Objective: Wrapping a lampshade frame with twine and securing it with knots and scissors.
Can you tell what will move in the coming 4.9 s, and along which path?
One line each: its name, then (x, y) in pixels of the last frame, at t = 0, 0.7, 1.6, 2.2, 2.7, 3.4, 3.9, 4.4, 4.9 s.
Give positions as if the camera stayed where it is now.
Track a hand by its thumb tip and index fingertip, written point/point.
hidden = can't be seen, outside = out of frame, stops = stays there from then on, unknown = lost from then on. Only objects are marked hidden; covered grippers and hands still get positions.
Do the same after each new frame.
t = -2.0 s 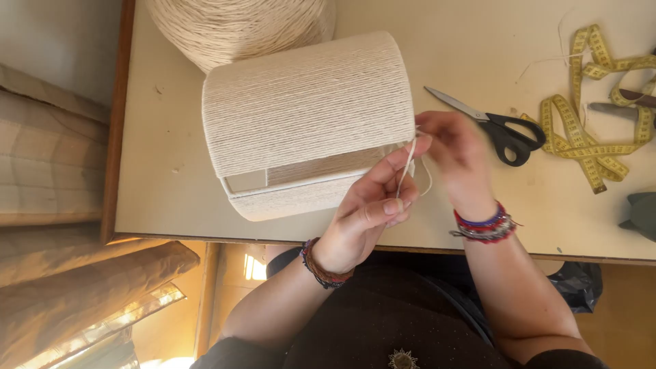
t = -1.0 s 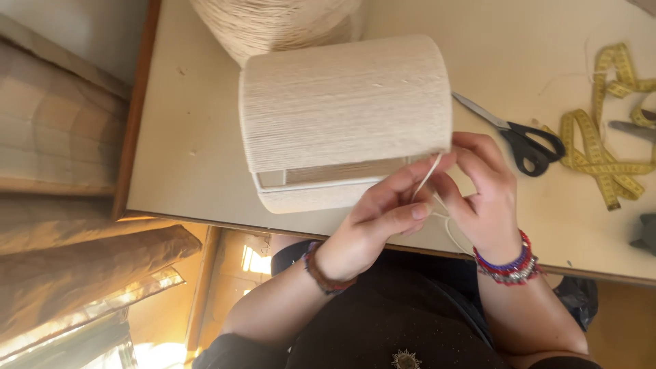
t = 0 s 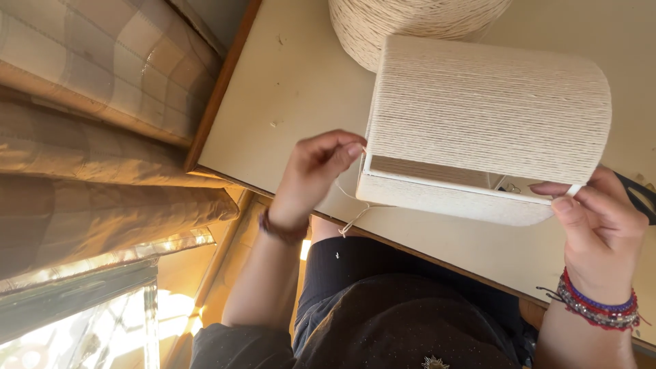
twine-wrapped lampshade: (484, 128) (479, 126) (495, 123) (512, 135) (512, 135) (512, 135) (494, 126) (487, 126) (491, 120)
loose strand of twine: (359, 154) hidden (604, 160) (632, 167) (624, 232) (570, 199) (422, 191) (364, 155) hidden
left hand: (359, 148)/(366, 148) (426, 130)/(436, 123) (363, 153)/(384, 166) (524, 258)/(550, 252) (582, 194)/(626, 183) (563, 201)/(579, 202) (387, 202)/(401, 194) (356, 158)/(358, 154) (397, 132)/(404, 137)
right hand: (558, 192)/(545, 183) (560, 200)/(523, 188) (573, 173)/(629, 166) (648, 171)/outside outside (590, 249)/(599, 233) (561, 183)/(554, 200) (572, 175)/(549, 169) (575, 177)/(532, 167)

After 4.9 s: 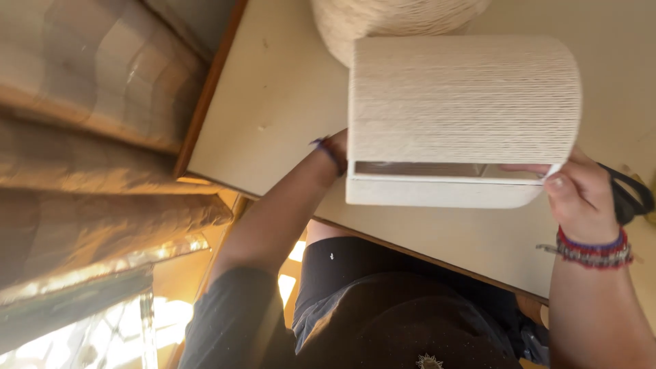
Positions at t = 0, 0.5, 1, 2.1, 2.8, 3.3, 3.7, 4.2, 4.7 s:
twine-wrapped lampshade: (461, 120) (459, 112) (466, 112) (480, 126) (480, 126) (480, 126) (471, 127) (459, 129) (459, 122)
loose strand of twine: hidden hidden hidden (594, 153) (534, 218) (542, 191) (520, 183) (358, 181) (345, 166)
left hand: (375, 134)/(383, 137) (392, 140)/(384, 146) (351, 162)/(366, 149) (505, 280)/(519, 265) (524, 202)/(558, 167) (527, 215)/(562, 164) (498, 216)/(538, 173) (337, 184)/(332, 182) (337, 169)/(338, 165)
right hand: (551, 174)/(510, 164) (546, 169)/(503, 162) (585, 156)/(546, 163) (624, 148)/(601, 156) (587, 232)/(583, 229) (558, 240)/(557, 230) (542, 167)/(543, 163) (550, 164)/(539, 162) (548, 164)/(537, 158)

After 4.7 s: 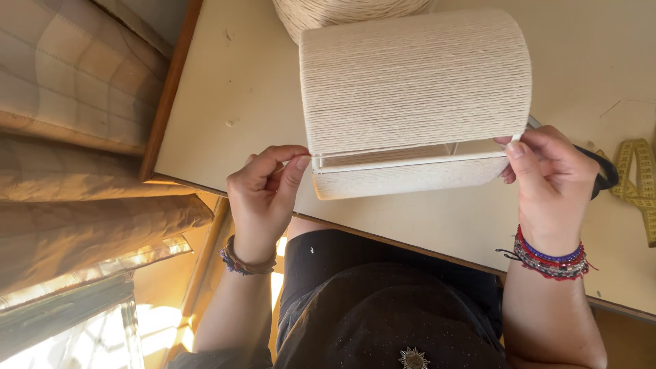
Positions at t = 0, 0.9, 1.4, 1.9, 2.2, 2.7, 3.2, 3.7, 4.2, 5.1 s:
twine-wrapped lampshade: (415, 103) (411, 98) (416, 84) (417, 84) (422, 87) (418, 97) (415, 100) (417, 97) (419, 95) (416, 102)
loose strand of twine: (312, 156) hidden hidden hidden hidden (311, 153) (294, 158) (304, 170) (317, 186) (303, 171)
left hand: (304, 160)/(305, 155) (341, 137)/(356, 139) (391, 126)/(403, 131) (349, 156)/(359, 158) (393, 129)/(406, 135) (353, 140)/(368, 141) (302, 138)/(328, 133) (256, 176)/(269, 170) (298, 197)/(305, 174) (314, 177)/(299, 155)
right hand: (513, 142)/(503, 137) (515, 133)/(506, 126) (506, 138)/(491, 129) (514, 133)/(519, 100) (524, 124)/(540, 105) (534, 119)/(545, 106) (558, 117)/(542, 124) unknown

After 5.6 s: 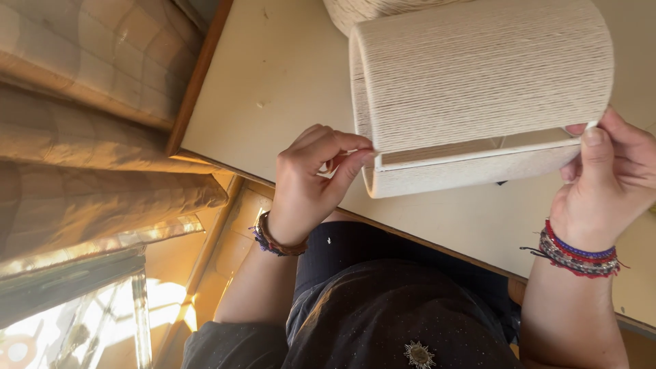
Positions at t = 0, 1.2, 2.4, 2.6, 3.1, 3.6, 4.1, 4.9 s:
twine-wrapped lampshade: (480, 96) (444, 94) (448, 96) (448, 97) (533, 111) (578, 119) (655, 69) (647, 72)
black binder clip: (501, 183) (615, 147) (593, 117) (581, 123) outside (571, 191) (630, 150) (651, 139)
loose strand of twine: (371, 152) (341, 159) (346, 159) (351, 159) (413, 212) (451, 211) (484, 183) (414, 202)
left hand: (371, 152)/(369, 150) (354, 154)/(353, 156) (358, 154)/(352, 162) (361, 156)/(359, 162) (424, 211)/(430, 208) (449, 220)/(442, 225) (465, 210)/(474, 185) (435, 141)/(450, 126)
right hand: (596, 129)/(603, 116) (625, 155)/(621, 153) (646, 120)/(618, 110) (585, 138)/(575, 119) outside (587, 217)/(576, 189) outside/(631, 138) (442, 158)/(449, 114)

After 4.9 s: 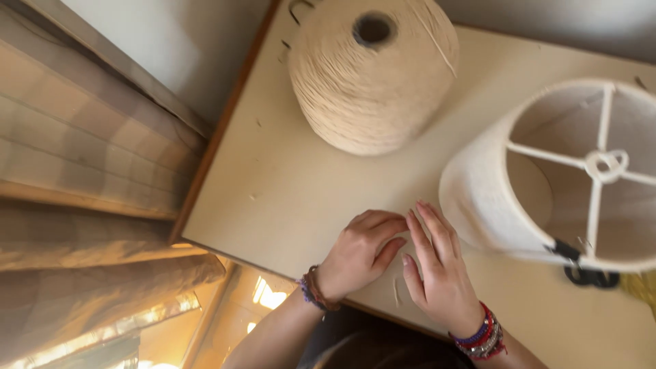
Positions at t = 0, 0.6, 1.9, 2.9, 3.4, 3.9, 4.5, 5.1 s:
large cone of cream twine: (373, 70) (369, 52) (343, 143) stops
small hank of twine: hidden hidden (381, 156) (347, 221) (322, 206) (403, 218) (312, 228) (278, 305)
left hand: (400, 239)/(411, 225) (367, 98)/(372, 72) (368, 146)/(380, 143) (277, 326)/(288, 360) (280, 263)/(286, 289) (268, 309)/(276, 335) (226, 344)/outside (244, 274)/(260, 315)
right hand: (407, 255)/(408, 217) (424, 87)/(447, 49) (385, 179)/(388, 155) (370, 347)/(300, 196) (370, 329)/(274, 193) outside/(348, 202) outside/(289, 215) outside/(308, 290)

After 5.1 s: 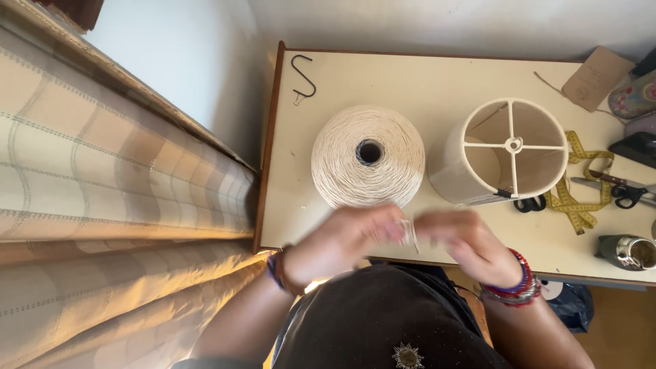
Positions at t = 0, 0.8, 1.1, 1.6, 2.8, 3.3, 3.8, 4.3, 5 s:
small hank of twine: (408, 232) (419, 201) (412, 209) (431, 222) (420, 229) (410, 241) (411, 258) (441, 242) (424, 239)
left hand: (398, 224)/(405, 235) (412, 238)/(417, 249) (408, 243)/(424, 245) (398, 236)/(406, 239) (415, 239)/(413, 235) (390, 231)/(393, 235) (403, 214)/(408, 221) (419, 243)/(427, 255) (417, 238)/(427, 227)
right hand: (452, 245)/(410, 229) (454, 233)/(407, 201) (450, 229)/(410, 209) (496, 223)/(416, 225) (421, 236)/(417, 235) (424, 241)/(421, 234) (420, 258)/(424, 252) (415, 241)/(421, 237) (439, 245)/(439, 233)

